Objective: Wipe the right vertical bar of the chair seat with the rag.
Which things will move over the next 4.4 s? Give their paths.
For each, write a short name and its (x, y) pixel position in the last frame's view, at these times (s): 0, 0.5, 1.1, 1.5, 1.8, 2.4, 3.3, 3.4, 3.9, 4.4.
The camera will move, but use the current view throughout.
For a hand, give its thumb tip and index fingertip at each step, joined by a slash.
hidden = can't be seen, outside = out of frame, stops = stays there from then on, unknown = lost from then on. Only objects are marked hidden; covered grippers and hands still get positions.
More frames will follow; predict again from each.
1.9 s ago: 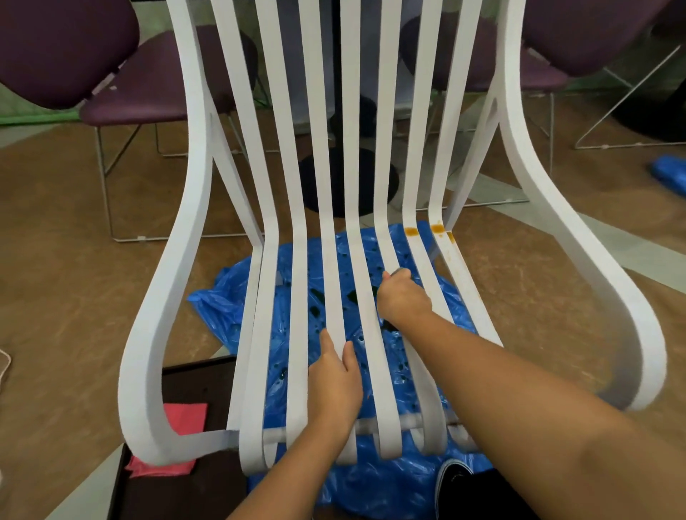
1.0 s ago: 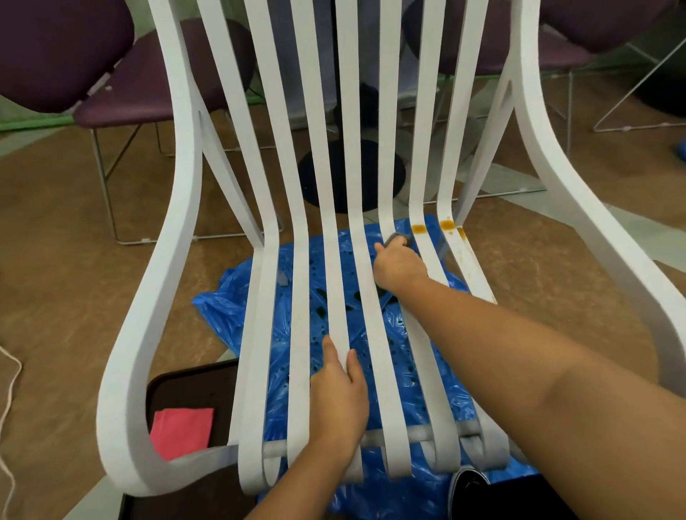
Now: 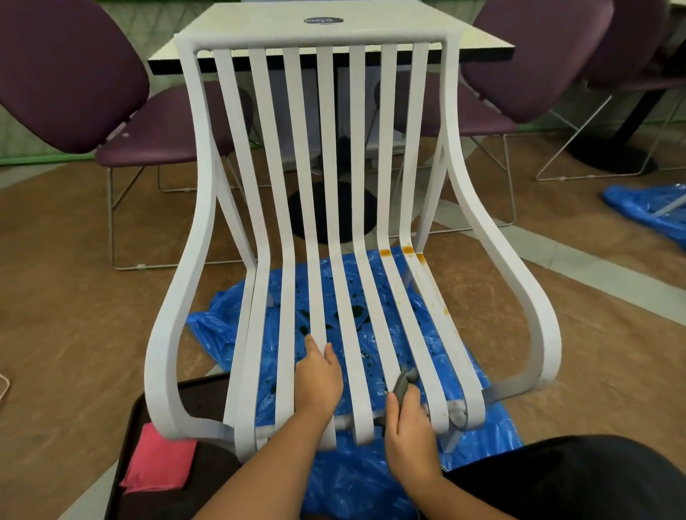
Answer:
grey rag: (403, 385) (405, 404) (389, 338) (375, 283) (371, 264) (390, 312) (402, 355) (402, 354) (417, 366) (431, 406)
right hand: (391, 395)/(392, 403) (397, 405)/(392, 410) (386, 338)/(387, 348) (362, 289)/(382, 283) (361, 283)/(378, 261) (398, 301)/(395, 303) (400, 330)/(418, 326) (399, 332)/(421, 325) (415, 368)/(428, 369) (418, 406)/(430, 403)

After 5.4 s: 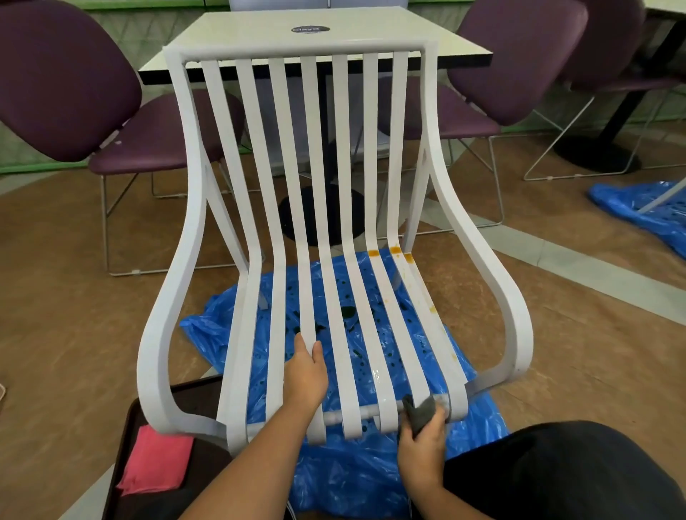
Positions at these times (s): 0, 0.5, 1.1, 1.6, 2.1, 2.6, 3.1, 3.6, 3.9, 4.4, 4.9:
grey rag: (420, 413) (416, 386) (392, 315) (377, 270) (372, 249) (378, 269) (372, 246) (371, 236) (370, 233) (373, 256) (387, 299)
left hand: (315, 341)/(295, 331) (314, 340)/(295, 330) (313, 339)/(310, 349) (312, 336)/(314, 348) (311, 333)/(315, 346) (311, 333)/(315, 347) (311, 331)/(315, 346) (311, 331)/(314, 345) (311, 331)/(313, 344) (312, 331)/(312, 347) (311, 333)/(308, 350)
right hand: (400, 414)/(427, 400) (406, 394)/(419, 398) (384, 317)/(401, 325) (374, 283)/(384, 281) (372, 265)/(378, 261) (370, 264)/(384, 274) (372, 257)/(376, 258) (369, 240)/(379, 241) (367, 236)/(379, 234) (372, 263)/(378, 259) (386, 302)/(394, 304)

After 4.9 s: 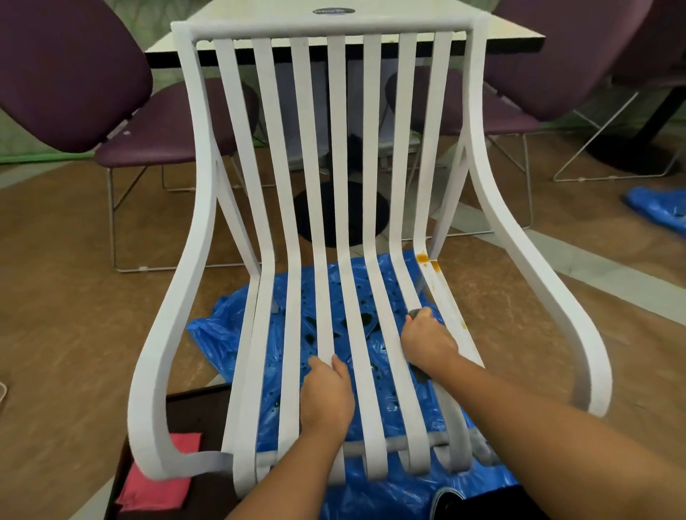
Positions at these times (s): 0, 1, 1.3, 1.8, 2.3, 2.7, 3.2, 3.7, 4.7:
grey rag: (415, 315) (446, 455) (446, 425) (416, 339) (396, 292) (399, 250) (403, 281) (425, 339) (458, 432)
left hand: (330, 354)/(326, 372) (331, 355)/(325, 371) (331, 354)/(326, 371) (332, 353)/(326, 367) (333, 352)/(326, 363) (333, 351)/(329, 363) (332, 350)/(326, 367) (331, 352)/(321, 367) (361, 399)/(341, 376)
right hand: (414, 319)/(422, 322) (459, 444)/(466, 431) (458, 415)/(451, 435) (426, 329)/(430, 340) (399, 267)/(405, 258) (394, 257)/(401, 252) (396, 285)/(414, 285) (415, 351)/(431, 346) (459, 436)/(455, 435)

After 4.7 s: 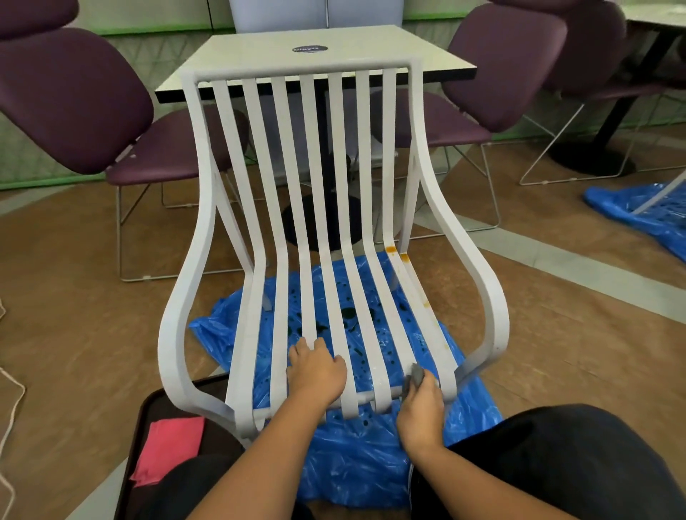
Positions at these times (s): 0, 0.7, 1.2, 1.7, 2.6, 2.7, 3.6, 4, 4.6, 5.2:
grey rag: (414, 376) (380, 362) (382, 354) (370, 343) (455, 301) (445, 326) (406, 280) (389, 246) (392, 254) (388, 241)
left hand: (336, 353)/(320, 340) (359, 331)/(365, 333) (364, 321)/(357, 324) (365, 322)/(352, 298) (334, 336)/(323, 327) (333, 336)/(320, 329) (311, 293)/(297, 283) stops
right hand: (414, 379)/(412, 380) (357, 355)/(372, 340) (401, 322)/(374, 334) (376, 335)/(359, 333) (436, 311)/(443, 313) (433, 344)/(449, 327) (407, 279)/(411, 288) (390, 255)/(393, 255) (393, 258)/(397, 260) (388, 242)/(391, 242)

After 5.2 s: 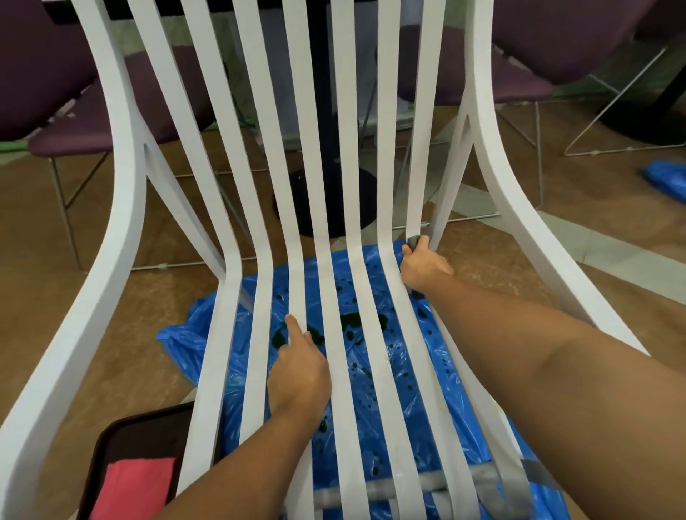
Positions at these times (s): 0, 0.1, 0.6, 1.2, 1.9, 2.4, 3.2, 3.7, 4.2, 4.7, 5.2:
grey rag: (414, 244) (414, 249) (443, 317) (488, 419) (435, 292) (415, 249) (436, 296) (473, 377) (494, 431) (510, 472) (462, 364)
right hand: (414, 247)/(418, 245) (410, 251)/(418, 251) (435, 316)/(446, 329) (485, 415)/(490, 433) (432, 290)/(439, 301) (409, 248)/(418, 258) (431, 294)/(441, 307) (465, 374)/(473, 394) (494, 434)/(494, 447) (499, 472)/(510, 461) (457, 364)/(470, 375)

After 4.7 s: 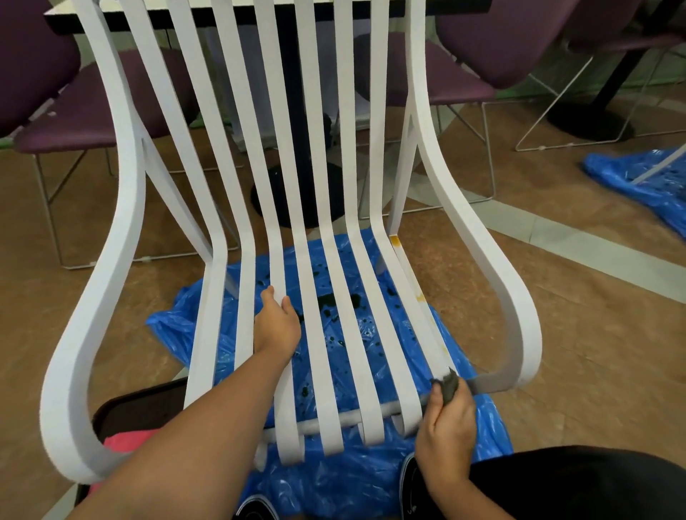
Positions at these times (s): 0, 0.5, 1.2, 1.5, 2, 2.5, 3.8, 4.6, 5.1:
grey rag: (447, 387) (413, 314) (376, 228) (378, 236) (403, 273) (369, 267) (472, 348) (433, 329) (403, 262)
left hand: (283, 295)/(270, 286) (283, 296)/(269, 287) (283, 294)/(269, 284) (284, 295)/(270, 286) (288, 315)/(270, 286) (319, 293)/(335, 316) (346, 320)/(338, 306) (316, 291)/(300, 279) (315, 292)/(297, 276)
right hand: (438, 386)/(449, 381) (409, 313)/(420, 322) (371, 229)/(383, 233) (374, 241)/(390, 239) (402, 274)/(408, 282) (405, 229)/(378, 242) (463, 351)/(468, 358) (426, 335)/(429, 340) (397, 266)/(404, 269)

